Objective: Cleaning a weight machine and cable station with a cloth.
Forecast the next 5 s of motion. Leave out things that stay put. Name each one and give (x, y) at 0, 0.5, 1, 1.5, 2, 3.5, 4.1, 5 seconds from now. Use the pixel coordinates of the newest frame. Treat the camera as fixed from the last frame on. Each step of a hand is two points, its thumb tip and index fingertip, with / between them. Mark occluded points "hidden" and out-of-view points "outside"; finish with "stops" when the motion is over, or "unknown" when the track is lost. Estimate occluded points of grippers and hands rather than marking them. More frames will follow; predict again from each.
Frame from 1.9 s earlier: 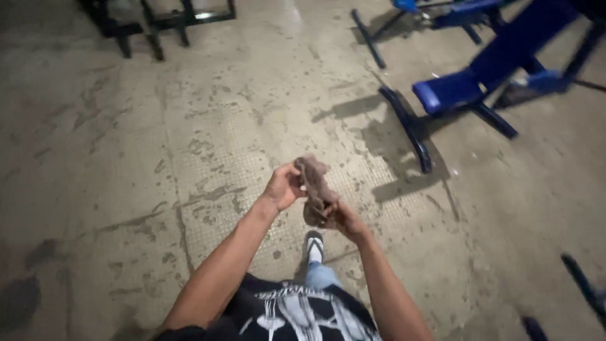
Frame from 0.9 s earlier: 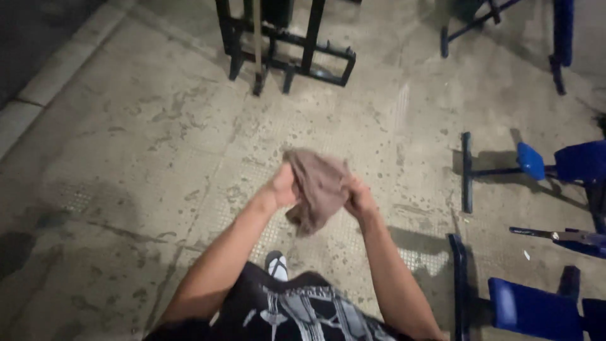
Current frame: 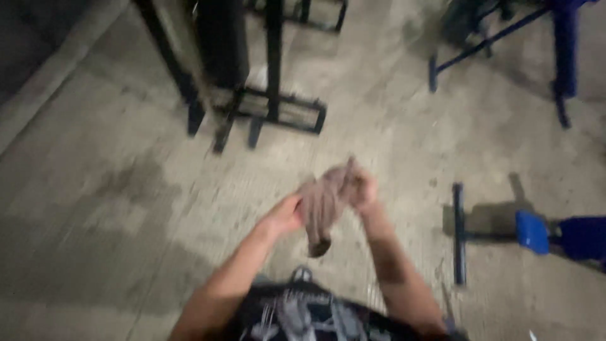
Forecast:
brownish-pink cleaning cloth: (323, 202) (308, 100) (311, 13) outside outside outside outside outside
left hand: (299, 193)/(312, 194) (293, 91)/(313, 93) outside outside outside outside outside outside
right hand: (357, 169)/(348, 167) (361, 74)/(344, 76) outside outside outside outside outside outside

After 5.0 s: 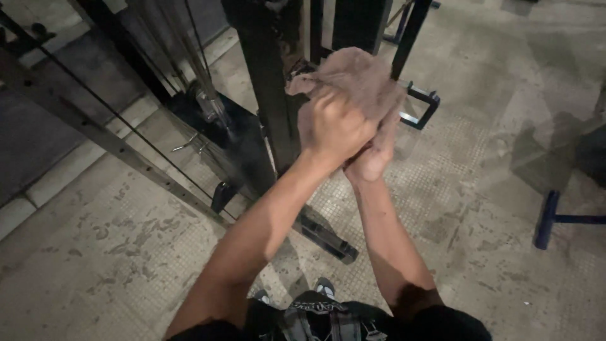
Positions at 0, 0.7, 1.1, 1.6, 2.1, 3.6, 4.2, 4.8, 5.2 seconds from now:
brownish-pink cleaning cloth: (355, 90) (301, 98) (270, 48) (274, 63) (282, 36) (258, 83) (262, 120) (256, 131) (252, 112)
left hand: (372, 115)/(364, 113) (323, 124)/(324, 96) (307, 50)/(293, 70) (300, 90)/(289, 62) (303, 35)/(258, 9) (292, 91)/(279, 71) (298, 126)/(273, 115) (280, 126)/(271, 114) (286, 107)/(262, 100)
right hand: (398, 118)/(375, 90) (400, 121)/(348, 87) (395, 126)/(345, 101) (376, 129)/(340, 94) (368, 124)/(341, 134) (367, 130)/(334, 101) (366, 133)/(332, 101) (366, 130)/(327, 102) (367, 131)/(327, 113)

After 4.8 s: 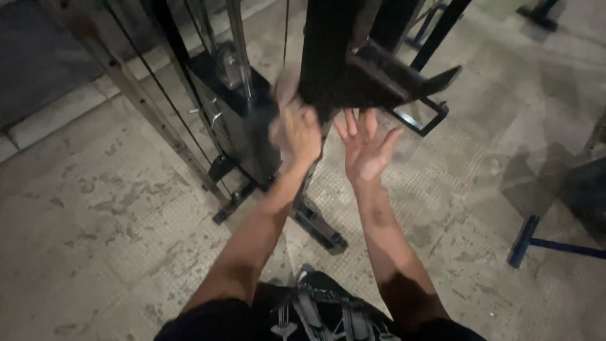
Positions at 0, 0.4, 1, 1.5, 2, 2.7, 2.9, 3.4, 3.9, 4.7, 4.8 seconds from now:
brownish-pink cleaning cloth: (286, 112) (282, 91) (293, 128) (320, 120) (349, 124) (339, 105) (354, 64) (312, 48) (304, 55) (298, 79) (312, 83)
left hand: (312, 110)/(303, 97) (319, 93)/(294, 81) (329, 122)/(300, 121) (324, 112)/(303, 136) (349, 111)/(340, 116) (342, 86)/(337, 95) (349, 49)/(343, 52) (296, 27)/(297, 25) (302, 59)/(312, 52) (297, 74)/(297, 76) (292, 64)/(289, 67)
right hand: (405, 131)/(366, 96) (403, 131)/(363, 106) (468, 92)/(409, 83) (452, 47)/(405, 45) (357, 27)/(316, 41) (303, 59)/(283, 94) (307, 41)/(291, 78) (293, 38)/(280, 78) (277, 46)/(271, 89) (262, 57)/(270, 97) (267, 51)/(266, 92)

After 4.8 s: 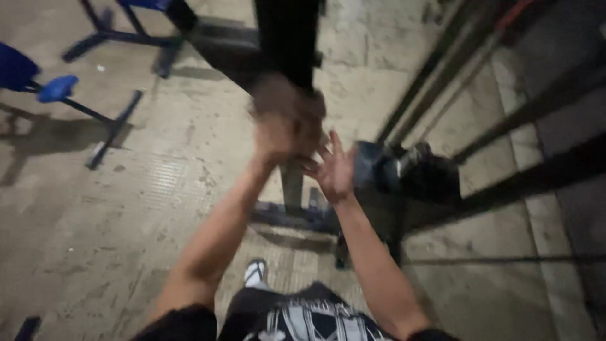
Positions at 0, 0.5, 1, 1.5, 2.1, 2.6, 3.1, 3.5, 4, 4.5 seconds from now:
brownish-pink cleaning cloth: (289, 104) (256, 110) (281, 134) (268, 137) (335, 167) (419, 200) (461, 189) (369, 179) (369, 170) (365, 179)
left hand: (325, 131)/(321, 116) (286, 131)/(287, 131) (298, 145)/(303, 146) (285, 147)/(289, 149) (338, 177)/(344, 173) (412, 238)/(422, 215) (455, 208)/(456, 201) (387, 202)/(378, 194) (384, 173)/(379, 142) (386, 208)/(376, 207)
right hand: (363, 146)/(336, 129) (350, 143)/(326, 130) (336, 144)/(327, 131) (318, 167)/(325, 156) (344, 207)/(334, 205) (393, 229)/(389, 220) (410, 247)/(381, 238) (369, 220)/(349, 216) (367, 232)/(366, 230) (359, 249)/(345, 245)

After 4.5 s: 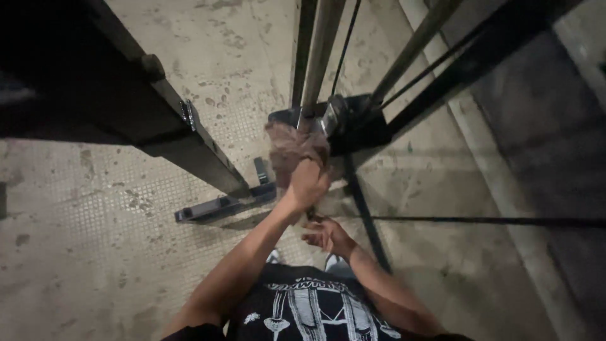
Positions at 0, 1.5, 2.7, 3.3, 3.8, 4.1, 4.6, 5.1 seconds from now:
brownish-pink cleaning cloth: (295, 152) (314, 160) (383, 128) (394, 114) (383, 105) (390, 111) (390, 119) (410, 126)
left hand: (327, 173)/(317, 174) (336, 165)/(334, 161) (332, 206)/(331, 205) (434, 142)/(429, 121) (392, 138)/(389, 123) (406, 131)/(399, 126) (373, 139)/(370, 138) (424, 137)/(412, 124)
right hand: (319, 217)/(305, 217) (427, 262)/(413, 261) (395, 112)/(395, 108) (392, 93)/(384, 85) (390, 102)/(378, 88) (382, 97)/(370, 80) (401, 108)/(392, 99) (413, 128)/(407, 123)

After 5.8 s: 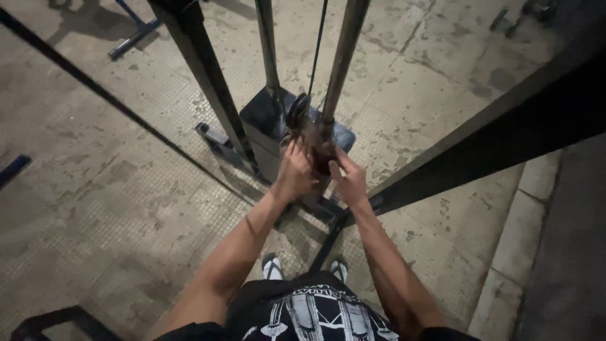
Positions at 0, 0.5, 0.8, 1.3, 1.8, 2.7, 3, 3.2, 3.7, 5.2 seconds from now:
brownish-pink cleaning cloth: (312, 149) (316, 145) (335, 144) (355, 132) (367, 125) (329, 125) (333, 142) (336, 152) (345, 122) (315, 88)
left hand: (319, 178)/(311, 146) (329, 165)/(331, 149) (342, 166)/(339, 151) (361, 146)/(359, 137) (368, 146)/(366, 128) (347, 130)/(338, 125) (361, 140)/(350, 138) (347, 187)/(347, 173) (593, 93)/(577, 98) (351, 99)/(344, 96)
right hand: (330, 160)/(335, 144) (331, 159)/(333, 147) (342, 162)/(351, 144) (364, 182)/(369, 157) (398, 212)/(385, 202) (379, 116)/(360, 103) (347, 126)/(327, 118) (345, 139)/(323, 125) (355, 124)/(336, 108) (321, 88)/(313, 84)

